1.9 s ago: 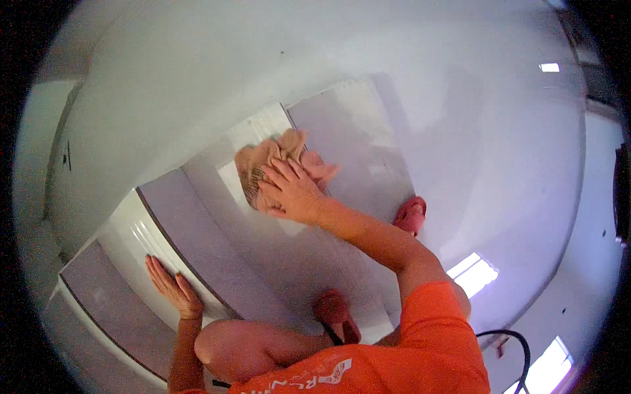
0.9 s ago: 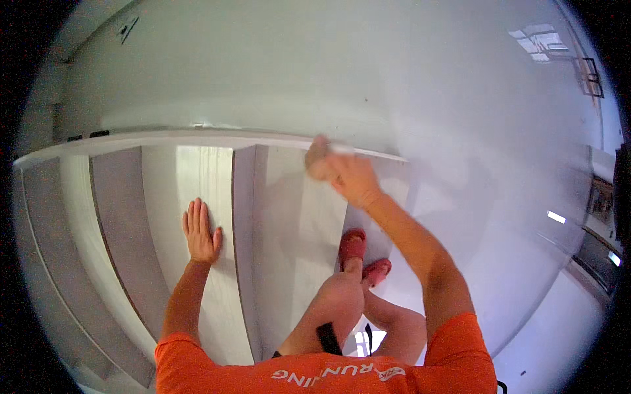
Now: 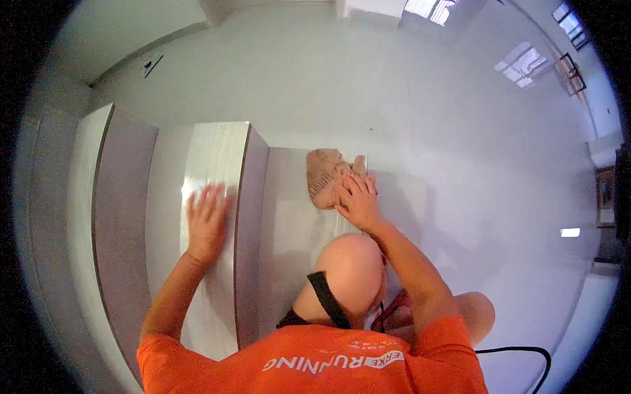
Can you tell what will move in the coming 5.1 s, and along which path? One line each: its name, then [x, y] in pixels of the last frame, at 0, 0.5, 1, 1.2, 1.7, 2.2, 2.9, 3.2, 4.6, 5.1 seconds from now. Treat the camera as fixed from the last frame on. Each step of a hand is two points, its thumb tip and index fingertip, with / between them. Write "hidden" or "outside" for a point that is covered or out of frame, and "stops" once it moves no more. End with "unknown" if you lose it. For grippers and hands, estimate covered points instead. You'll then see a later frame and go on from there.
pinkish-brown cleaning cloth: [333, 177] [340, 172] [351, 184] [350, 187] [345, 161] [350, 178] [320, 199] [304, 164] [334, 198] [335, 197]
left hand: [223, 212]/[230, 190] [338, 189]/[336, 172] [344, 211]/[345, 192] [347, 210]/[348, 189] [348, 164]/[347, 148] [346, 200]/[346, 179] [316, 224]/[307, 206] [295, 177]/[286, 162] [335, 189]/[338, 170] [337, 190]/[337, 170]
right hand: [337, 202]/[337, 182] [342, 194]/[343, 176] [349, 219]/[349, 198] [350, 217]/[352, 195] [349, 171]/[353, 152] [349, 204]/[351, 182] [323, 226]/[314, 210] [301, 184]/[295, 167] [351, 156]/[354, 156] [348, 158]/[353, 155]

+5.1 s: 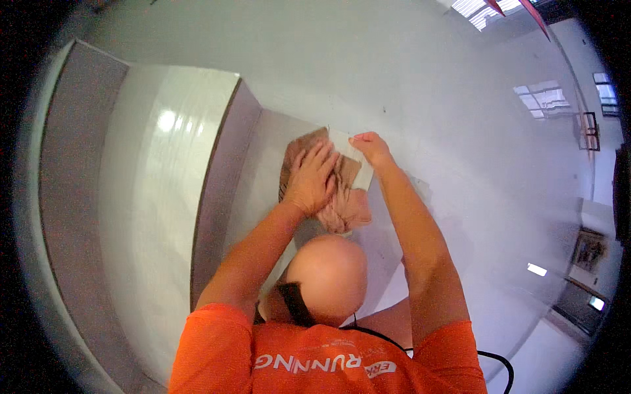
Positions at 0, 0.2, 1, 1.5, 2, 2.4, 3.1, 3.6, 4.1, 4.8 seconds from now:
pinkish-brown cleaning cloth: [324, 182] [311, 200] [311, 166] [254, 258] [275, 212] [275, 164] [289, 180] [271, 241] [274, 239] [280, 208]
left hand: [329, 174]/[335, 151] [309, 189]/[313, 166] [307, 171]/[309, 145] [267, 257]/[269, 238] [287, 212]/[292, 196] [286, 150]/[287, 137] [298, 172]/[298, 156] [282, 236]/[282, 220] [285, 231]/[286, 215] [294, 196]/[294, 179]
right hand: [349, 138]/[355, 135] [347, 135]/[355, 134] [335, 134]/[347, 139] [331, 133]/[347, 138] [336, 131]/[348, 135] [316, 128]/[338, 120] [296, 117]/[311, 121] [296, 125]/[306, 122] [295, 123]/[304, 122] [288, 113]/[303, 116]

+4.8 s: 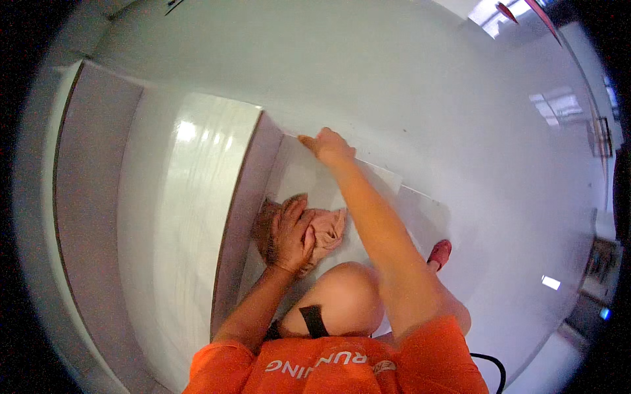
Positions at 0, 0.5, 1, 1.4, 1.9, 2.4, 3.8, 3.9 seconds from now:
pinkish-brown cleaning cloth: [298, 231] [317, 219] [332, 190] [312, 211] [321, 213] [321, 219] [349, 179] [348, 176]
left hand: [311, 221]/[312, 204] [327, 213]/[331, 198] [349, 185]/[352, 172] [327, 206]/[333, 194] [332, 210]/[337, 197] [333, 217]/[339, 204] [362, 183]/[364, 158] [361, 183]/[363, 158]
right hand: [306, 138]/[322, 139] [385, 168]/[389, 161] [369, 160]/[376, 157] [366, 157]/[380, 151] [358, 161]/[386, 155] [361, 161]/[387, 157] [366, 174]/[372, 157] [366, 173]/[370, 156]

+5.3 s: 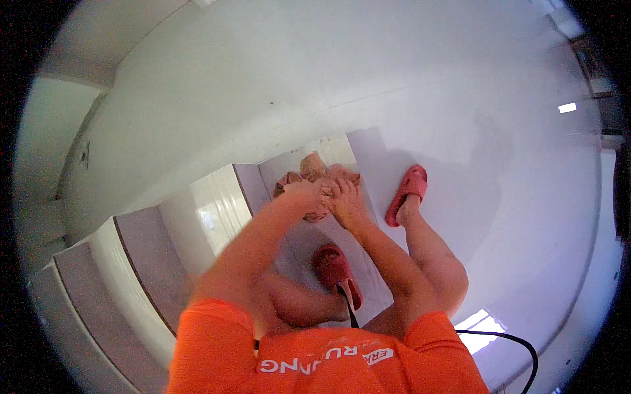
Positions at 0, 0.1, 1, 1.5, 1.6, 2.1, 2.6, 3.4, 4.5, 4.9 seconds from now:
pinkish-brown cleaning cloth: [315, 182] [314, 182] [336, 218] [354, 157] [375, 161] [332, 158] [313, 179] [303, 178] [292, 170] [281, 162]
left hand: [323, 207]/[324, 187] [324, 203]/[320, 182] [256, 226]/[258, 202] [258, 226]/[258, 205] [256, 223]/[255, 203] [260, 210]/[258, 189] [247, 226]/[248, 213] [302, 196]/[303, 179] [310, 172]/[300, 160] [298, 154]/[287, 143]
right hand: [329, 202]/[329, 178] [330, 195]/[332, 172] [348, 234]/[351, 218] [362, 176]/[376, 163] [377, 185]/[389, 172] [357, 178]/[365, 159] [332, 191]/[320, 172] [328, 166]/[316, 157] [313, 163]/[298, 151] [300, 146]/[287, 137]

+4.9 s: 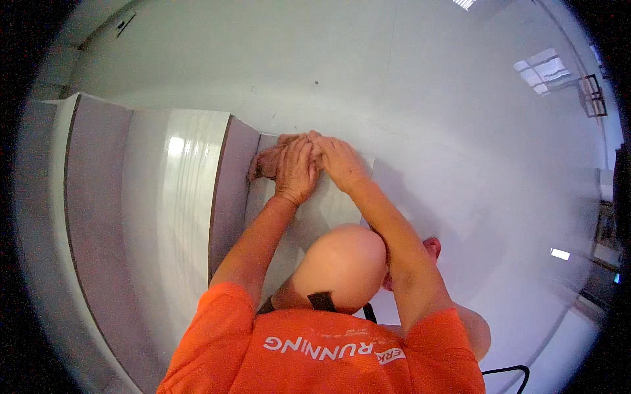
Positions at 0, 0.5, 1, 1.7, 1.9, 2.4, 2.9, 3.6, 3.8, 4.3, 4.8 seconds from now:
pinkish-brown cleaning cloth: [290, 158] [326, 188] [306, 201] [305, 165] [310, 162] [302, 186] [277, 214] [282, 206] [290, 184] [295, 193] [291, 206]
left hand: [314, 161]/[311, 140] [343, 201]/[344, 182] [322, 213]/[323, 195] [316, 175]/[312, 156] [320, 170]/[316, 151] [315, 191]/[311, 173] [289, 225]/[285, 207] [295, 222]/[292, 203] [303, 193]/[299, 175] [309, 205]/[306, 187] [305, 218]/[301, 199]
right hand: [323, 154]/[316, 134] [372, 166]/[382, 160] [356, 156]/[373, 149] [358, 144]/[378, 143] [359, 147]/[376, 147] [357, 146]/[376, 144] [348, 145]/[368, 139] [349, 147]/[365, 142] [348, 143]/[366, 140] [348, 143]/[354, 140] [350, 149]/[352, 144]

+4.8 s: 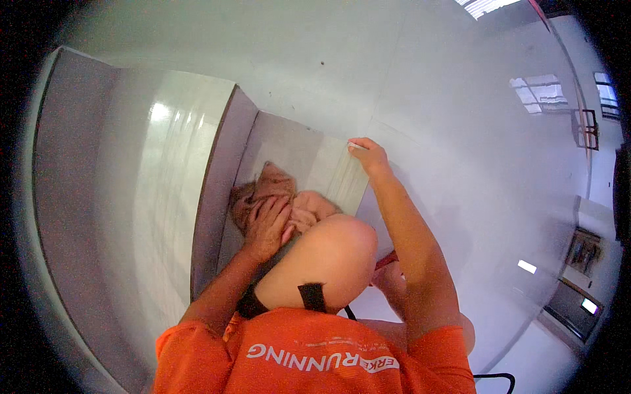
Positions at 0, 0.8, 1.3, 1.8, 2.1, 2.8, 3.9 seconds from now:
pinkish-brown cleaning cloth: [278, 203] [272, 210] [299, 157] [302, 154] [275, 200] [277, 188] [278, 180]
left hand: [292, 217]/[290, 197] [289, 228]/[287, 207] [309, 170]/[306, 148] [320, 167]/[316, 146] [289, 215]/[285, 194] [291, 199]/[284, 177] [290, 200]/[286, 177]
right hand: [347, 146]/[349, 140] [349, 144]/[351, 141] [345, 141]/[347, 139] [343, 137]/[346, 138] [346, 142]/[356, 133] [319, 130]/[326, 127] [350, 144]/[365, 129]

